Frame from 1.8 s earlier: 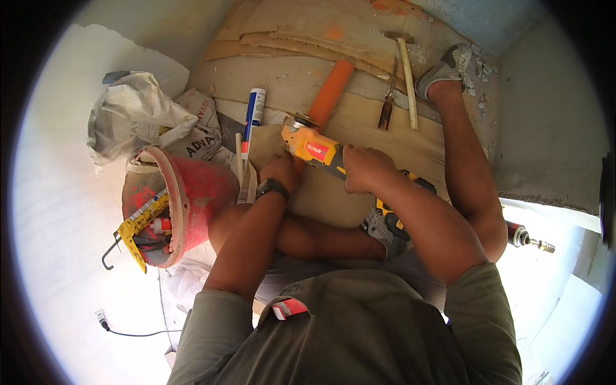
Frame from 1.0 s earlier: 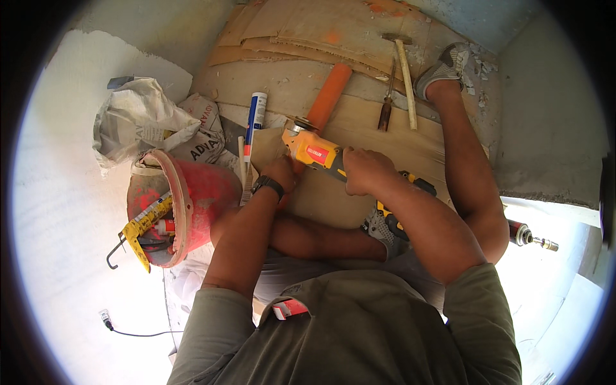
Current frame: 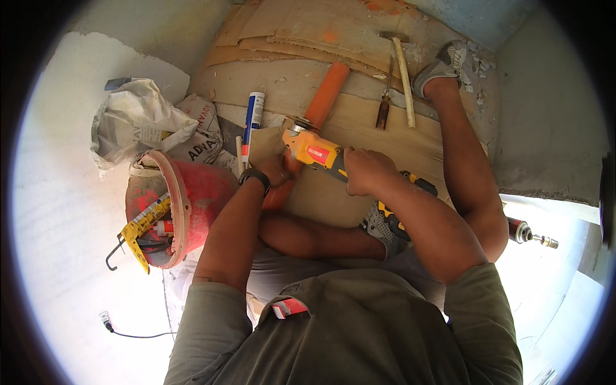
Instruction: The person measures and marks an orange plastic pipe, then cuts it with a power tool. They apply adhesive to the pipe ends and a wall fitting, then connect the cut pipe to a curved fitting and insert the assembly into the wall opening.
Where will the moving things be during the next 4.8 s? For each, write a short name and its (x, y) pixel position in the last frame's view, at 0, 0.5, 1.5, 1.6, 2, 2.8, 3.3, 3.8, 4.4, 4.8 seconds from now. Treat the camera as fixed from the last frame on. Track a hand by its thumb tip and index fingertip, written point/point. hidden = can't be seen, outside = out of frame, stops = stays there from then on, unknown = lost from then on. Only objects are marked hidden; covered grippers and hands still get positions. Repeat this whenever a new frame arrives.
left hand: (294, 176)/(280, 162) (295, 175)/(283, 157) (296, 172)/(295, 162) (297, 172)/(294, 164) (299, 177)/(290, 168) (298, 179)/(286, 166) (298, 179)/(285, 163) (299, 179)/(285, 163) (300, 177)/(284, 161) (298, 179)/(282, 158)
right hand: (359, 185)/(356, 160) (361, 186)/(358, 160) (353, 195)/(353, 170) (352, 191)/(351, 167) (348, 184)/(344, 161) stops

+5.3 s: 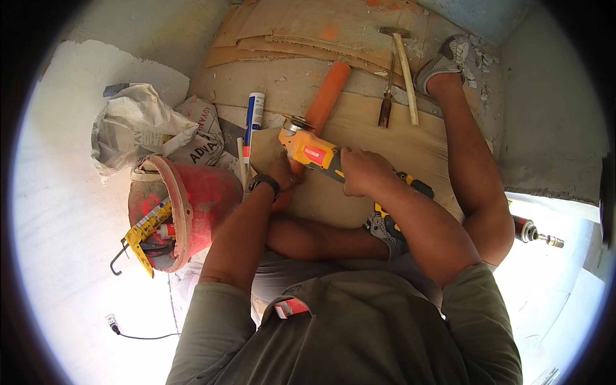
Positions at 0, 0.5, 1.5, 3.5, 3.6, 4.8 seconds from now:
left hand: (301, 178)/(285, 157) (301, 179)/(285, 157) (304, 177)/(290, 166) (304, 177)/(287, 159) (304, 177)/(288, 159) (301, 156)/(302, 138)
right hand: (356, 185)/(353, 160) (360, 188)/(356, 161) (352, 185)/(348, 161) (354, 188)/(353, 163) (354, 187)/(353, 163) (349, 204)/(357, 169)

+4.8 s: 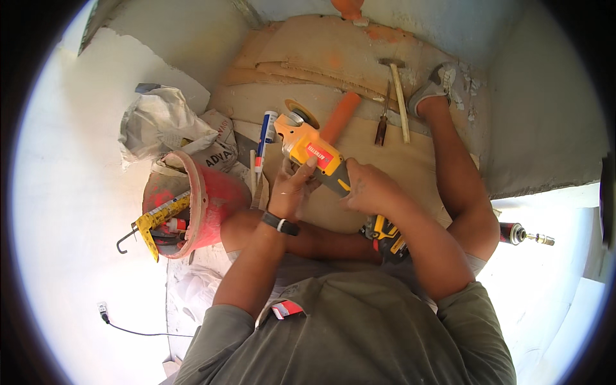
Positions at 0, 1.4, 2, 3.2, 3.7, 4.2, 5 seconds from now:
yellow cordless angle grinder: (337, 176) (542, 305) (509, 302) (499, 281) (495, 281) (499, 281) (464, 325)
short orange pipe piece: (340, 117) (340, 117) (340, 117) (340, 117) (339, 122) (281, 114) (365, 187)
long orange pipe: hidden (377, 265) (377, 265) (316, 160) (300, 177) (284, 194) (284, 194)
left hand: (308, 160)/(309, 148) (436, 300)/(473, 266) (345, 205)/(350, 176) (313, 173)/(300, 150) (324, 153)/(311, 140) (276, 126)/(263, 127) (322, 134)/(323, 143)
right hand: (347, 204)/(354, 176) (506, 317)/(522, 291) (505, 292)/(503, 296) (495, 284)/(503, 283) (488, 282)/(506, 283) (486, 281)/(503, 280) (387, 226)/(399, 184)

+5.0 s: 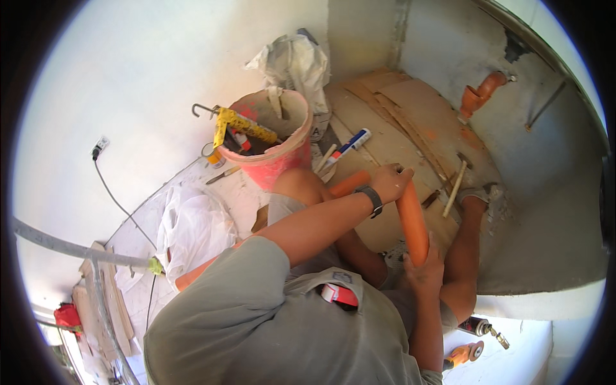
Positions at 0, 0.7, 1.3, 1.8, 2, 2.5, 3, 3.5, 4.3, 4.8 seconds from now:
short orange pipe piece: (412, 219) (397, 168) (401, 182) (397, 180) (384, 173) (421, 153) (416, 185) (432, 195) (449, 196) (473, 176)
small wooden-handled brush: (222, 175) (222, 175) (222, 175) (222, 175) (222, 175) (222, 175) (228, 173) (201, 144) (175, 163) (127, 164)
yellow adhesive can: (213, 154) (213, 154) (213, 154) (213, 154) (213, 154) (213, 154) (213, 154) (212, 152) (188, 180) (148, 192)
left hand: (409, 167)/(401, 174) (384, 170)/(379, 150) (384, 179)/(381, 159) (384, 181)/(385, 164) (387, 187)/(382, 174) (327, 158)/(310, 127) (221, 184)/(221, 180) (208, 155)/(199, 154) (190, 178)/(175, 176) (138, 191)/(128, 196)
right hand: (407, 257)/(433, 233) (468, 216)/(469, 213) (439, 245)/(444, 232) (427, 270)/(428, 270) (436, 233)/(443, 219) (412, 187)/(424, 177) (413, 208)/(419, 205) (426, 218)/(432, 213) (441, 205)/(447, 214) (454, 173)/(471, 183)

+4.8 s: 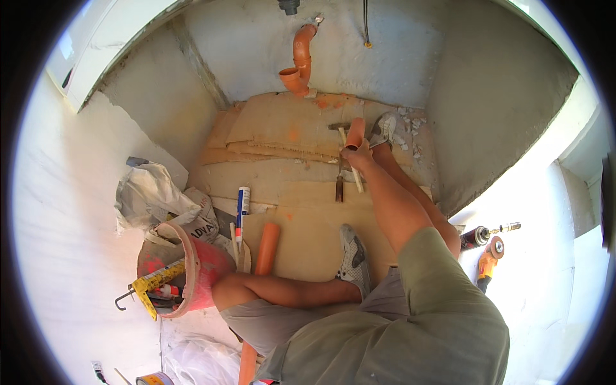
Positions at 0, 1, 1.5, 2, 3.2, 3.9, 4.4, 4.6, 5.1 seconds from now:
short orange pipe piece: (355, 136) (374, 136) stops
small wooden-handled brush: (123, 376) (328, 103) (355, 71) (341, 86) (304, 154) (295, 163) (297, 169) stops
yellow adhesive can: (154, 380) (345, 175) (370, 116) (359, 121) (315, 169) (314, 168) (313, 170) (313, 171) (306, 168)
left hand: (148, 383)/outside (346, 176)/(330, 145) (378, 110)/(359, 94) (367, 117)/(347, 103) (324, 175)/(300, 162) (303, 173)/(304, 173) (305, 174)/(307, 175) (306, 177)/(308, 176) (312, 179)/(311, 178)
right hand: (338, 149)/(361, 140) (428, 351)/(437, 370) (419, 348)/(431, 377) (424, 338)/(438, 363) (430, 356)/(441, 363) (319, 180)/(318, 161) (320, 175)/(317, 166) (325, 173)/(321, 170) (321, 181)/(311, 164)

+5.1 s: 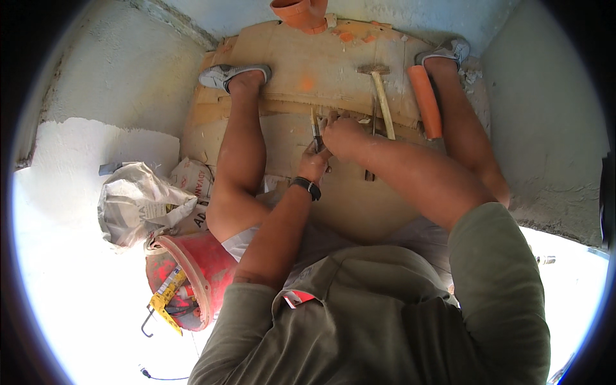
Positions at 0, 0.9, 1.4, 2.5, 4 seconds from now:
small wooden-handled brush: (316, 130) (315, 129) (311, 154) (339, 112) (338, 111)
yellow adhesive can: (324, 127) (335, 130) stops
dark-handled screwdriver: (371, 173) (371, 173) (373, 141) (396, 166) (398, 164)
left hand: (333, 145)/(331, 141) (332, 147)/(330, 141) (322, 165)/(312, 167) (344, 148)/(327, 116) (344, 148)/(326, 116)
right hand: (345, 147)/(331, 122) (339, 150)/(325, 123) (369, 164)/(374, 149) (405, 187)/(411, 179) (408, 179)/(411, 175)

